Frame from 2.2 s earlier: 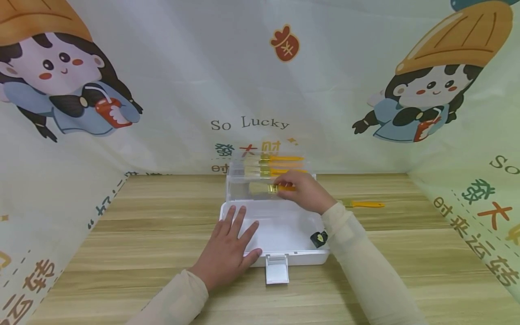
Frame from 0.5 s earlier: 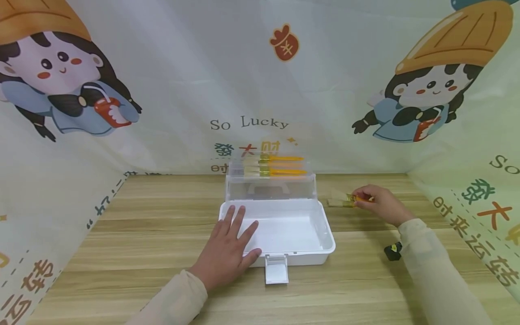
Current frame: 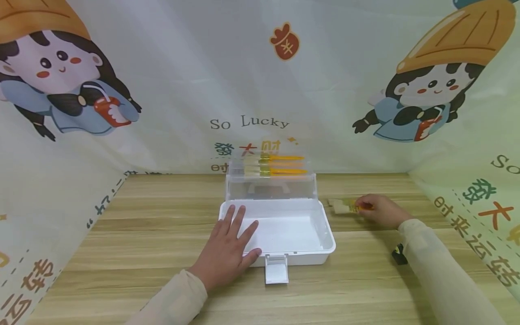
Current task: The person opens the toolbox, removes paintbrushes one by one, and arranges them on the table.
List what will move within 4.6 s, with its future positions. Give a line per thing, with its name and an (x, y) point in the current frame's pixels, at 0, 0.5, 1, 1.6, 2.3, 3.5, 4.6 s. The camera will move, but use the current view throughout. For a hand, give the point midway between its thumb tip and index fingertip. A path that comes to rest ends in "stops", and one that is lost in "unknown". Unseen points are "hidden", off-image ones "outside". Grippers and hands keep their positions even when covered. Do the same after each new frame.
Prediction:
right hand: (344, 207) (341, 211) (341, 213) (331, 194) (296, 176) (265, 177) (264, 178)

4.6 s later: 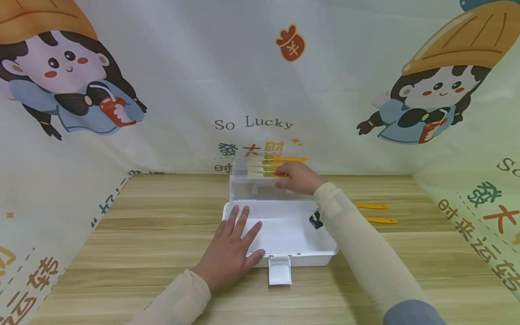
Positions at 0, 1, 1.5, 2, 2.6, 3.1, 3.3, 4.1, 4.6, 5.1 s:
orange-handled paintbrush: (276, 173) (276, 173) (276, 173) (276, 173) (276, 173) (277, 173) (277, 173) (277, 174) (280, 172) (298, 174)
right hand: (267, 179) (267, 179) (266, 181) (266, 181) (265, 181) (265, 177) (265, 177) (267, 178) (271, 176) (289, 176)

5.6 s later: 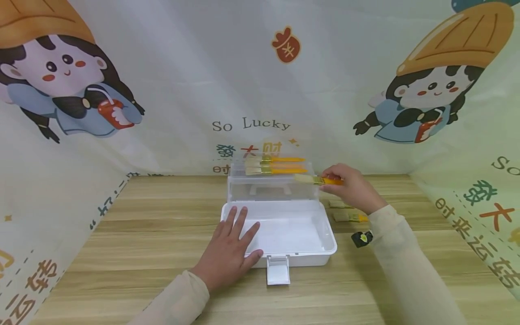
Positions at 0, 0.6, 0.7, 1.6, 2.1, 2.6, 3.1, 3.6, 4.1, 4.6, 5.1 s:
orange-handled paintbrush: (321, 181) (355, 202) (359, 205) (370, 222) (367, 226) (367, 229) (366, 230) (390, 233) stops
right hand: (311, 182) (341, 202) (344, 205) (353, 221) (349, 225) (349, 227) (347, 228) (351, 221) (330, 189) (292, 170) (274, 168)

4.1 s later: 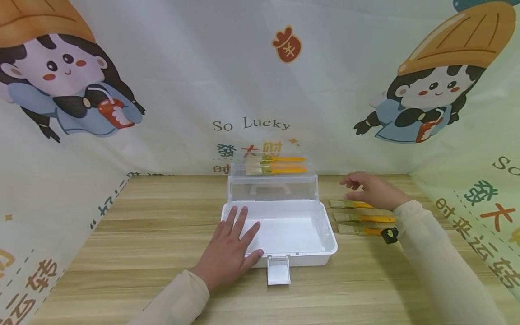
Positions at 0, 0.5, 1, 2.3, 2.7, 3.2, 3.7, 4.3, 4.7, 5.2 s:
right hand: (330, 189) (293, 169) (274, 168) (265, 173) (266, 177) (265, 177) (265, 177) stops

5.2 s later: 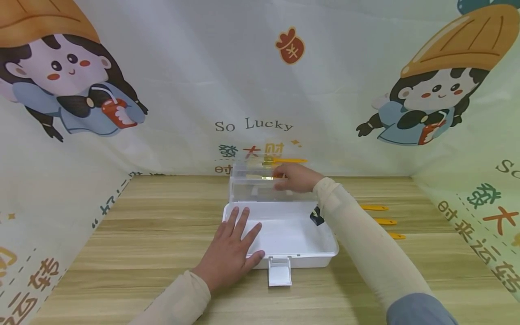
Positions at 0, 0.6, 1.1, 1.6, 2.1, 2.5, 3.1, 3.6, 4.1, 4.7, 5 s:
orange-handled paintbrush: (277, 178) (276, 176) (276, 175) (276, 175) (278, 172) (287, 171) (310, 177) (338, 194) (361, 214) (374, 238) (371, 245)
right hand: (266, 182) (264, 180) (265, 179) (265, 178) (268, 176) (278, 174) (302, 180) (326, 195) (345, 214) (357, 236) (354, 242)

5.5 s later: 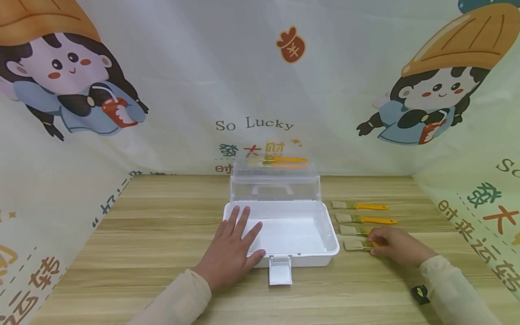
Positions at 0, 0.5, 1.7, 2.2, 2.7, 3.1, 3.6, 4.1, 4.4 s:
orange-handled paintbrush: (373, 246) (374, 246) (393, 242) stops
right hand: (355, 242) (355, 243) (309, 176) (274, 160) (264, 165) stops

